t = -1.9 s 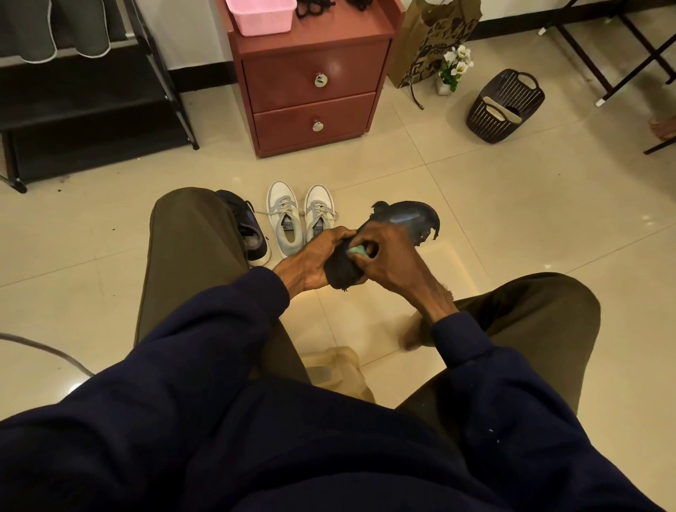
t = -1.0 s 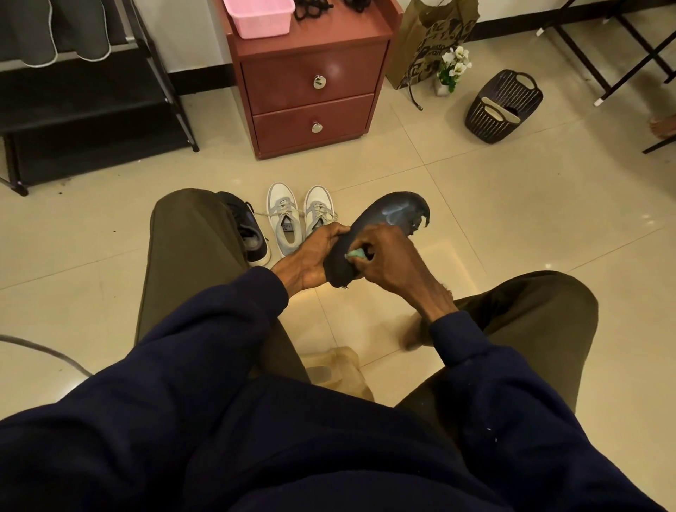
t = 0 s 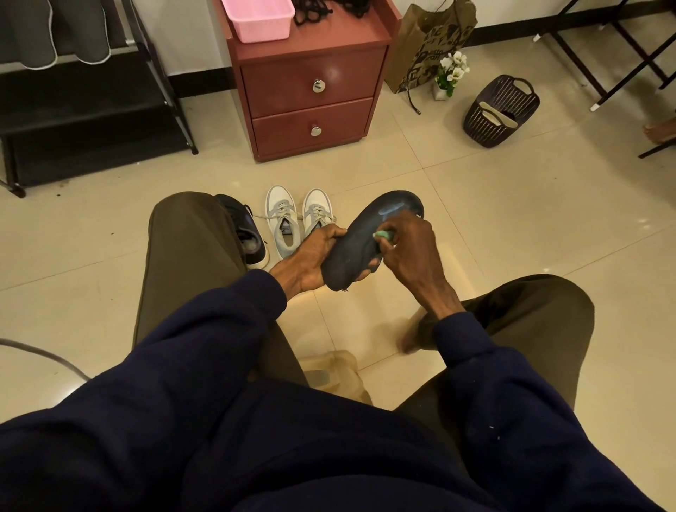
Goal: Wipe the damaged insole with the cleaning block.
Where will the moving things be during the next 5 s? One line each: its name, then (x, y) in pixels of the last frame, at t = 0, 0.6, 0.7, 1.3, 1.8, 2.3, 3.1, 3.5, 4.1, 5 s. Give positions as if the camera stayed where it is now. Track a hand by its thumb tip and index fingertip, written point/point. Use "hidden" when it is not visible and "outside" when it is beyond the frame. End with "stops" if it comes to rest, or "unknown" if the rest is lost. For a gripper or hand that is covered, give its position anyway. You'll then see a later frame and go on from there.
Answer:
damaged black insole: (364, 235) (348, 237) (347, 241) (354, 251) (354, 255) (349, 260) (352, 260) (351, 259) (341, 249) (348, 241)
small green cleaning block: (382, 235) (345, 261) (353, 255) (375, 238) (378, 235) (365, 242) (374, 236) (375, 232) (347, 262) (353, 257)
left hand: (349, 235)/(368, 243) (351, 233)/(363, 245) (350, 235)/(364, 245) (347, 226)/(366, 239) (349, 229)/(368, 244) (352, 229)/(370, 249) (350, 230)/(369, 251) (350, 232)/(370, 253) (348, 224)/(362, 244) (340, 216)/(355, 231)
right hand: (374, 242)/(375, 236) (343, 265)/(342, 259) (347, 257)/(349, 254) (373, 239)/(374, 239) (372, 240)/(369, 235) (362, 244)/(361, 241) (374, 237)/(375, 234) (377, 234)/(378, 231) (344, 264)/(344, 265) (356, 257)/(357, 254)

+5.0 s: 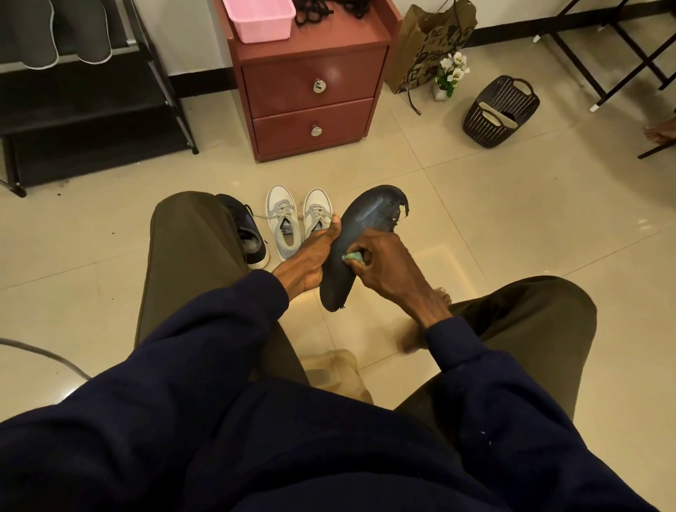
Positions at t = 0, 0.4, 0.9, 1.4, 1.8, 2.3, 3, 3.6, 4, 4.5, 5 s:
damaged black insole: (349, 241) (347, 240) (348, 251) (353, 251) (354, 249) (353, 249) (352, 251) (352, 253) (352, 260) (346, 283) (341, 284)
small green cleaning block: (354, 257) (351, 264) (360, 245) (376, 238) (378, 243) (376, 244) (376, 242) (376, 244) (365, 247) (368, 239) (373, 233)
left hand: (341, 215)/(356, 231) (338, 214)/(351, 227) (349, 223)/(364, 233) (343, 218)/(362, 231) (344, 220)/(356, 229) (341, 222)/(356, 229) (344, 224)/(357, 233) (346, 224)/(360, 233) (351, 230)/(368, 238) (347, 220)/(370, 243) (352, 221)/(378, 252)
right hand: (357, 256)/(357, 254) (350, 264)/(350, 260) (357, 247)/(357, 242) (375, 243)/(376, 238) (376, 251)/(376, 246) (373, 249)/(373, 245) (377, 248)/(375, 246) (374, 247)/(375, 244) (366, 245)/(366, 240) (366, 240)/(366, 237) (369, 238)/(369, 236)

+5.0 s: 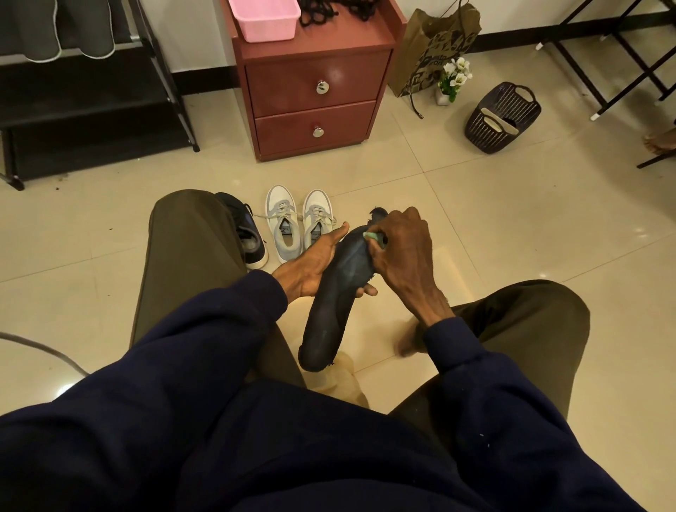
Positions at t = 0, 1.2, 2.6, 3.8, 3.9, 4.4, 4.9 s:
damaged black insole: (339, 286) (337, 284) (346, 277) (348, 273) (345, 275) (348, 276) (351, 277)
small green cleaning block: (373, 236) (357, 252) (362, 252) (373, 244) (356, 260) (362, 246) (387, 234)
left hand: (352, 224)/(377, 255) (350, 218)/(375, 257) (341, 218)/(364, 237) (335, 211)/(365, 233) (336, 212)/(361, 230) (348, 225)/(373, 245) (354, 231)/(379, 254)
right hand: (368, 241)/(369, 239) (358, 255)/(360, 254) (355, 261)/(358, 257) (362, 253)/(367, 247) (350, 265)/(354, 260) (365, 246)/(366, 241) (385, 238)/(385, 232)

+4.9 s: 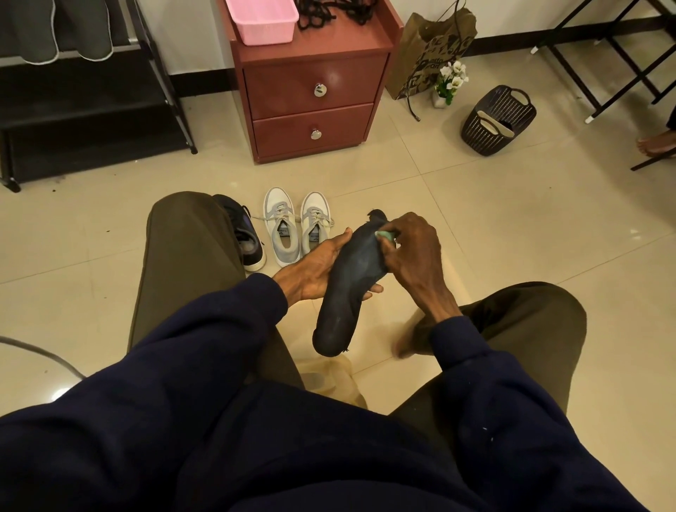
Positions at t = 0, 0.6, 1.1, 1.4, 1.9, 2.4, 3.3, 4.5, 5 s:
small green cleaning block: (384, 235) (355, 255) (363, 246) (353, 253) (357, 246) (381, 240) (374, 250) (376, 248) (364, 251)
left hand: (352, 233)/(377, 256) (353, 233)/(375, 254) (357, 233)/(377, 255) (357, 236)/(378, 258) (359, 239)/(380, 262) (352, 235)/(376, 256) (344, 231)/(367, 250) stops
right hand: (383, 240)/(383, 234) (351, 258)/(351, 256) (361, 246)/(363, 244) (348, 254)/(349, 252) (357, 244)/(360, 243) (377, 243)/(380, 242) (366, 255)/(370, 254) (368, 256)/(373, 253) (359, 257)/(362, 255)

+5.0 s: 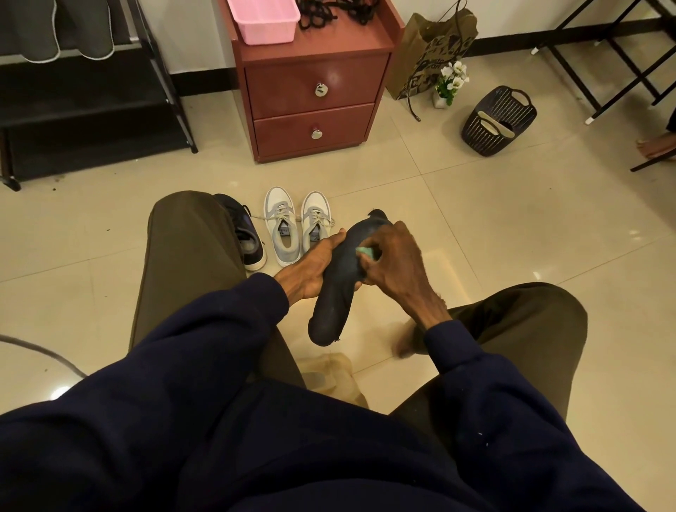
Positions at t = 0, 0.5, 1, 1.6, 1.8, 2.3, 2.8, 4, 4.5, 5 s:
small green cleaning block: (365, 251) (358, 252) (363, 248) (382, 238) (367, 244) (371, 243) (395, 241) (369, 250) (362, 254) (348, 274)
left hand: (350, 233)/(368, 254) (353, 235)/(373, 257) (355, 238)/(372, 260) (355, 235)/(376, 259) (355, 236)/(377, 259) (355, 240)/(376, 263) (354, 242)/(377, 266) (352, 238)/(367, 255) (345, 232)/(362, 247) (345, 234)/(359, 248)
right hand: (360, 257)/(363, 255) (357, 253)/(359, 251) (358, 251)/(360, 249) (380, 242)/(382, 239) (363, 247)/(364, 245) (371, 244)/(372, 244) (392, 245)/(392, 244) (367, 254)/(366, 253) (354, 264)/(358, 262) (344, 277)/(347, 278)

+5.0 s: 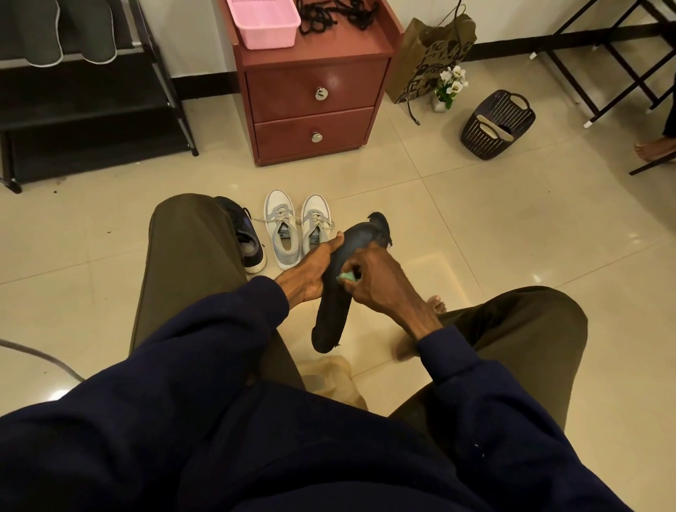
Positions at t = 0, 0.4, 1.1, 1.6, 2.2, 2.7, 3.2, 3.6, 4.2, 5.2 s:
small green cleaning block: (348, 277) (353, 270) (379, 254) (357, 256) (382, 242) (378, 251) (362, 259) (366, 260) (381, 239) (404, 235)
left hand: (345, 236)/(358, 251) (344, 235)/(359, 247) (343, 232)/(360, 242) (352, 241)/(368, 253) (350, 236)/(375, 260) (347, 237)/(370, 260) (348, 235)/(366, 256) (347, 235)/(367, 255) (358, 241)/(379, 263) (352, 231)/(377, 255)
right hand: (343, 279)/(347, 280) (350, 275)/(353, 275) (372, 260)/(377, 255) (355, 260)/(356, 257) (380, 248)/(381, 243) (373, 257)/(378, 255) (358, 265)/(360, 265) (362, 267)/(364, 263) (376, 241)/(379, 240) (397, 236)/(399, 234)

